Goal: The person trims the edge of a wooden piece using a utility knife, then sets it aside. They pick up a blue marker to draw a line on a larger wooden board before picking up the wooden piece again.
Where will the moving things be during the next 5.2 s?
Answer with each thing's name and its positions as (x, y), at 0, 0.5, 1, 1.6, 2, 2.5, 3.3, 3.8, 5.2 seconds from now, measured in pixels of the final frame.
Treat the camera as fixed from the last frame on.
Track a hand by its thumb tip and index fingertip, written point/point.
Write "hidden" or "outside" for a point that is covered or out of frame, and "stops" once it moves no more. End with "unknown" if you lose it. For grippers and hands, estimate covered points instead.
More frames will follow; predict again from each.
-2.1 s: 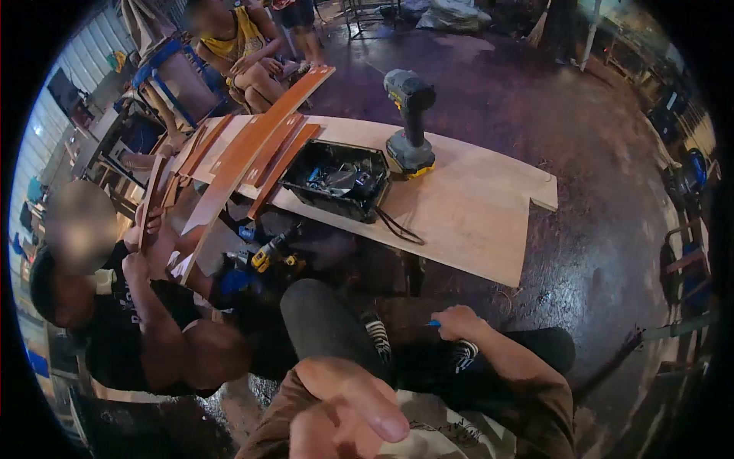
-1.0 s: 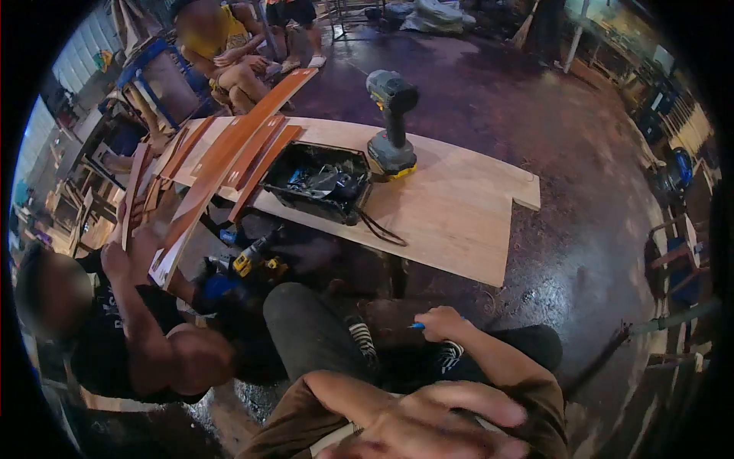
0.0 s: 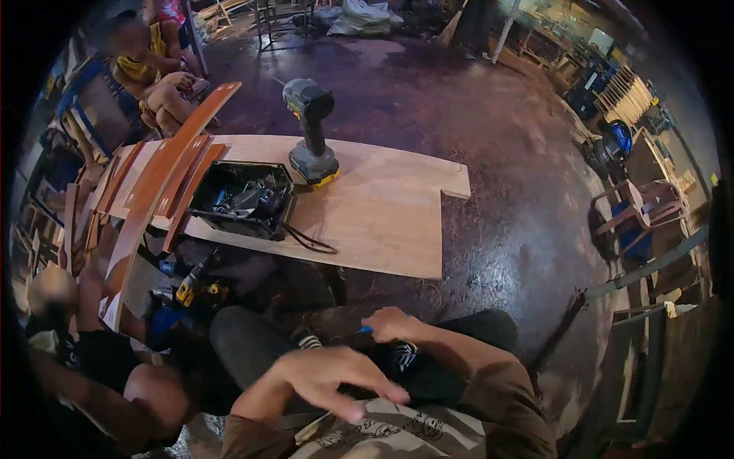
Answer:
blue utility knife: (366, 329) (371, 332) (369, 330) (503, 114) (518, 143) (480, 242) (466, 257) (466, 248) (464, 239)
left hand: (362, 417)/(399, 394) (350, 333)/(349, 316) (350, 335)/(346, 326) (354, 330)/(350, 324) (352, 330)/(350, 318) (353, 333)/(352, 317) stops
right hand: (378, 331)/(369, 325) (384, 335)/(377, 329) (382, 334)/(379, 329) (499, 119)/(506, 96) (513, 143)/(518, 127) (480, 250)/(480, 251) (463, 267)/(467, 266) (461, 252)/(466, 247) (464, 238)/(472, 231)

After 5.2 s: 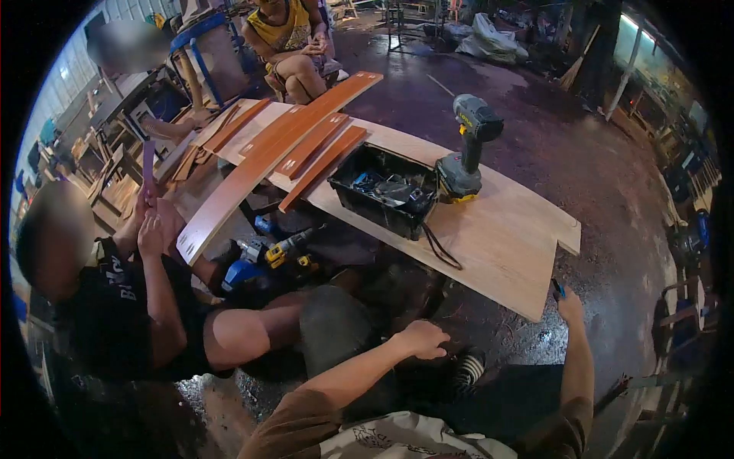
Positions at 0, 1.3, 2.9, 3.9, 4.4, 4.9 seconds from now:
blue utility knife: (560, 293) (566, 283) hidden (557, 319) (552, 318) (551, 315)

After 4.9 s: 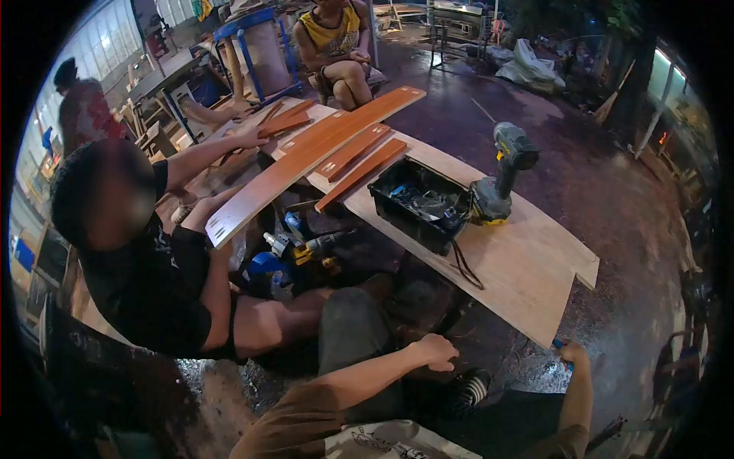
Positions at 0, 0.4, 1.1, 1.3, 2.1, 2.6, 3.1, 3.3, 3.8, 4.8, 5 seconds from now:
blue utility knife: (560, 347) (560, 346) (558, 344) (558, 345) (557, 343) (557, 344) (558, 342) (558, 342) (563, 336) (567, 330) (568, 330)
right hand: (557, 350)/(558, 347) (558, 353)/(560, 350) (560, 353)/(561, 351) (556, 350)/(561, 358) (558, 351)/(561, 345) (559, 352)/(561, 345) (557, 349)/(562, 343) (558, 346)/(562, 343) (565, 342)/(568, 345) (569, 339)/(573, 337) (571, 338)/(574, 333)

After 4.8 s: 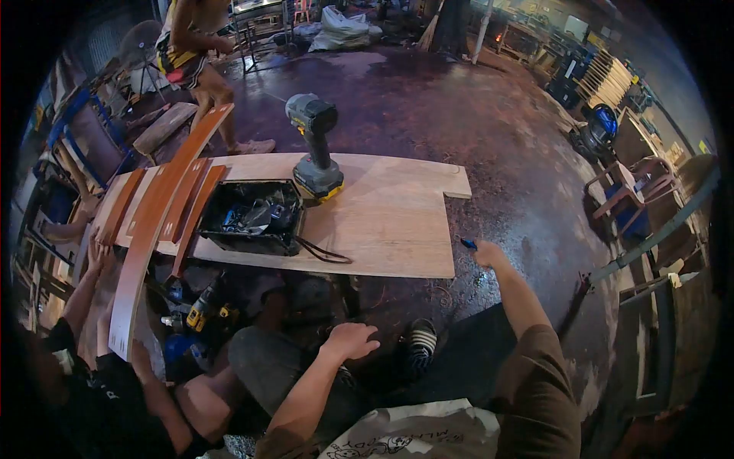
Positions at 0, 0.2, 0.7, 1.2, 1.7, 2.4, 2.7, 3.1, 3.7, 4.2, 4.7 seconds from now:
blue utility knife: (469, 243) (469, 243) (469, 244) (470, 245) (470, 251) (472, 240) (474, 236) (471, 239) (475, 274) (470, 262) (470, 261)
right hand: (476, 251)/(479, 246) (477, 248)/(479, 242) (478, 248)/(477, 244) (477, 248)/(479, 246) (475, 254)/(480, 258) (478, 247)/(480, 240) (480, 245)/(482, 236) (476, 245)/(477, 238) (479, 277)/(488, 280) (474, 267)/(476, 264) (473, 270)/(474, 261)

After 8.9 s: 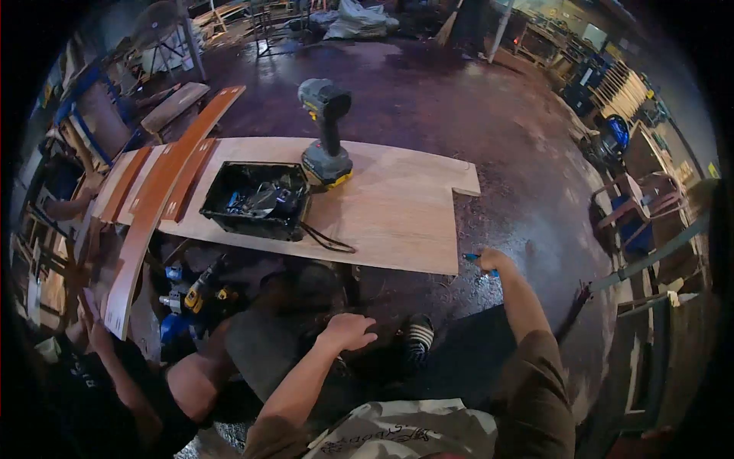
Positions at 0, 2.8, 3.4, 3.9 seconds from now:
left hand: (374, 335)/(372, 321) outside (396, 345)/(397, 328) (384, 346)/(383, 330)

